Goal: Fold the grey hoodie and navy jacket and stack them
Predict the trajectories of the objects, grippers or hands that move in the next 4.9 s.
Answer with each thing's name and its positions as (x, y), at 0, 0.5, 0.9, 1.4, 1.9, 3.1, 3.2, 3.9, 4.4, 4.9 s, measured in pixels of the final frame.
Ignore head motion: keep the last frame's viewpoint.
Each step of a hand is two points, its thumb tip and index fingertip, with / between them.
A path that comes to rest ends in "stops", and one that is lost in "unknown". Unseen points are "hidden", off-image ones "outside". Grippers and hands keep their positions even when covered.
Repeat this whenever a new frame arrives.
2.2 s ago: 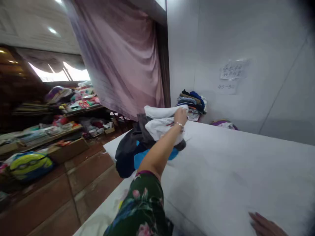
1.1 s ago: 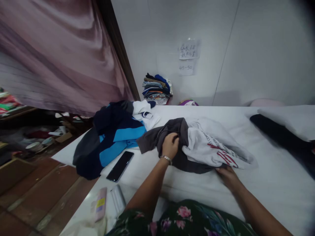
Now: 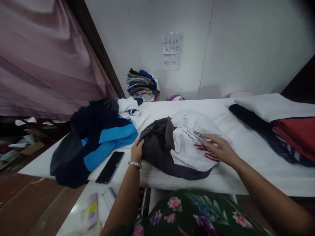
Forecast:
light grey hoodie with dark sleeves: (181, 146) (184, 138) (192, 141) (193, 141) (192, 141) (199, 145) (200, 145) (218, 110) (200, 126) (190, 134)
left hand: (145, 139)/(145, 139) (144, 140)/(147, 142) (156, 142)/(153, 134) (167, 134)/(166, 134) (144, 102)/(143, 103) (178, 132)/(178, 119) (181, 132)/(182, 124) (160, 81)/(166, 83) unknown
right hand: (205, 145)/(202, 138) (206, 115)/(204, 116) (217, 125)/(217, 128) (215, 166)/(213, 148) (250, 140)/(248, 138) (230, 146)/(228, 142) (230, 146)/(229, 141) unknown

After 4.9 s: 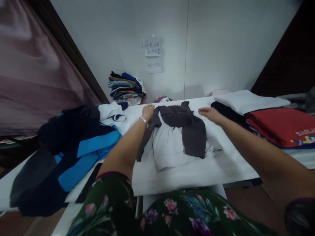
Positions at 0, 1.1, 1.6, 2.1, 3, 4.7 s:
light grey hoodie with dark sleeves: (177, 134) (176, 135) (176, 142) (175, 144) (175, 139) (184, 143)
left hand: (154, 105)/(155, 105) (152, 148)/(151, 140) (150, 157)/(150, 152) (150, 158)/(149, 153) (150, 156)/(150, 152) (146, 157)/(145, 152)
right hand: (199, 112)/(199, 110) (214, 137)/(214, 130) (204, 138)/(201, 130) (176, 113)/(177, 110) (204, 127)/(203, 123) unknown

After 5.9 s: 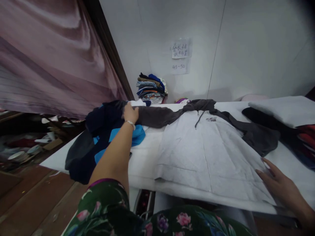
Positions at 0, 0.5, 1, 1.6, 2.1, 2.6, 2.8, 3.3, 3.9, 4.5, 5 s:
light grey hoodie with dark sleeves: (204, 149) (205, 149) (200, 148) (197, 149) (197, 147) (201, 149) (201, 147) (204, 148) (204, 150) (203, 150) (199, 143)
right hand: (256, 169)/(261, 160) (257, 156)/(258, 148) (259, 159)/(256, 152) (270, 143)/(266, 142) (251, 141)/(247, 138) (245, 120)/(249, 112) (242, 126)/(245, 120) (251, 151)/(259, 144) (269, 174)/(262, 166) (203, 123)/(200, 123) (194, 116)/(195, 115)

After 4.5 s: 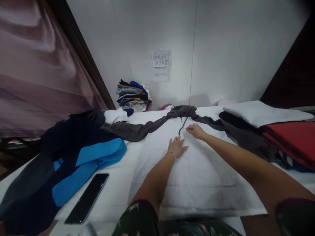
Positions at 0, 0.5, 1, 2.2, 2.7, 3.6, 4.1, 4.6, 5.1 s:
light grey hoodie with dark sleeves: (190, 159) (185, 151) (186, 150) (185, 149) (189, 156) (189, 156) (189, 156) (189, 156) (186, 153)
right hand: (188, 130)/(185, 130) (178, 123)/(180, 121) (181, 122)/(181, 123) (181, 120)/(179, 119) (211, 145)/(210, 141) (230, 154)/(230, 150) (228, 154)/(228, 150) (201, 174)/(199, 164) (187, 176)/(183, 165)

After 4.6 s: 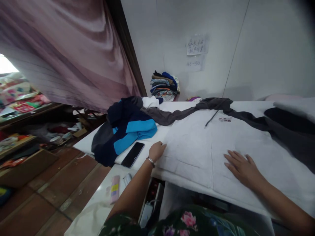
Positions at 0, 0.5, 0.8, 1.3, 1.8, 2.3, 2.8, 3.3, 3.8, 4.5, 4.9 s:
light grey hoodie with dark sleeves: (214, 146) (212, 143) (210, 141) (210, 141) (208, 140) (209, 140) (208, 145) (210, 145) (210, 145) (210, 145) (213, 145)
left hand: (166, 144)/(164, 147) (172, 127)/(171, 126) (172, 125)/(171, 125) (172, 112)/(173, 114) (167, 113)/(169, 117) (184, 124)/(179, 120) (184, 123)/(179, 120) (183, 123)/(179, 120) (181, 126)/(180, 124) (169, 150)/(166, 142) (166, 149)/(162, 143)
right hand: (226, 164)/(224, 156) (209, 162)/(206, 153) (210, 162)/(206, 153) (210, 161)/(206, 151) (210, 159)/(206, 150) (221, 151)/(217, 144) (265, 135)/(268, 137) (260, 140)/(262, 135) (272, 167)/(269, 159) (285, 201)/(282, 185) (286, 193)/(280, 183)

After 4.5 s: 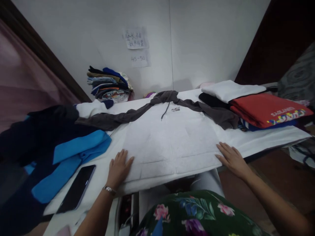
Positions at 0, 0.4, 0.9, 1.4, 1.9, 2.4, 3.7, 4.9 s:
light grey hoodie with dark sleeves: (172, 138) (172, 136) (172, 135) (169, 137) (169, 137) (169, 137) (167, 131) (166, 131)
left hand: (131, 159)/(126, 152) (127, 161)/(120, 156) (125, 161)/(121, 157) (147, 158)/(143, 150) (164, 157)/(163, 147) (154, 134)/(150, 129) stops
right hand: (217, 156)/(214, 146) (216, 151)/(213, 146) (216, 150)/(213, 145) (198, 152)/(195, 144) (181, 150)/(178, 141) (181, 121)/(181, 118) (197, 99)/(196, 100) (172, 107)/(172, 104)

